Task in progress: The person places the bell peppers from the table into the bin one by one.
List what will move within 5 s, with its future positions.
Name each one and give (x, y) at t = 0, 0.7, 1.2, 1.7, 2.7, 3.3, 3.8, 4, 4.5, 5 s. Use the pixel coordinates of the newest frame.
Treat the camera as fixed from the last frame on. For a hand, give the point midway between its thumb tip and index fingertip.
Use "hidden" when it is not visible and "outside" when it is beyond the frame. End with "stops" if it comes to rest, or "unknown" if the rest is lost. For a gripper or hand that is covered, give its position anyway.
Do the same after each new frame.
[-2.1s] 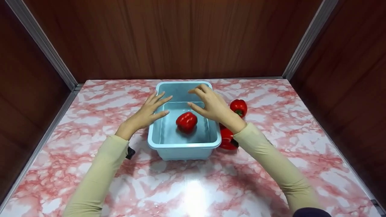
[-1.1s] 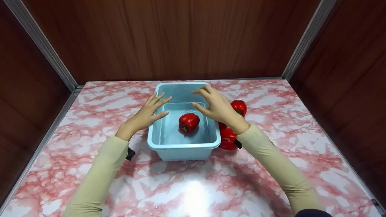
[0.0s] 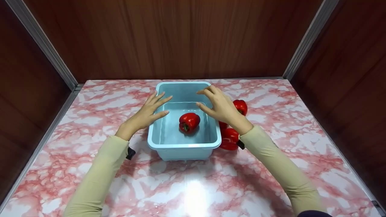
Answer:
right hand: (200, 99) (202, 99) (204, 98) (205, 98) (209, 98) (210, 97) (212, 98) (213, 98) (215, 97) (217, 97)

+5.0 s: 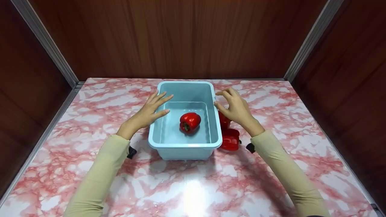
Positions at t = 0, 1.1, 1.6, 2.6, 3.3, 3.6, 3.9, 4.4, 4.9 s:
right hand: (218, 97) (221, 98) (222, 99) (225, 100) (225, 100) (227, 100) (228, 100) (230, 100) (231, 101)

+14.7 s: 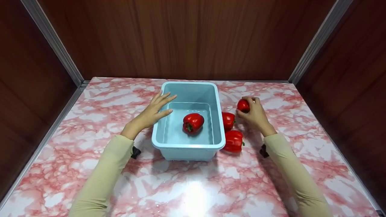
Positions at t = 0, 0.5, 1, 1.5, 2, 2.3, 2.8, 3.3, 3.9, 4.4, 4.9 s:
red bell pepper: (244, 106) (244, 105) (244, 104) (244, 104) (244, 103) (243, 103) (243, 102) (241, 101) (241, 100) stops
right hand: (242, 103) (243, 101) (242, 100) (243, 100) (242, 99) (242, 99) (241, 98) (240, 98) (239, 97) (237, 96) (237, 95)

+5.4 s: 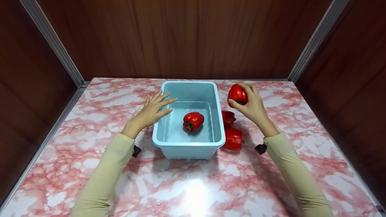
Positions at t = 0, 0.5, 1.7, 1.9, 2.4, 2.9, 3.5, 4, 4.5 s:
red bell pepper: (238, 95) (236, 94) (235, 93) (234, 93) (234, 92) (233, 92) (230, 93) stops
right hand: (236, 90) (235, 90) (233, 89) (233, 89) (232, 88) (230, 88) (228, 89) (227, 88) (225, 88)

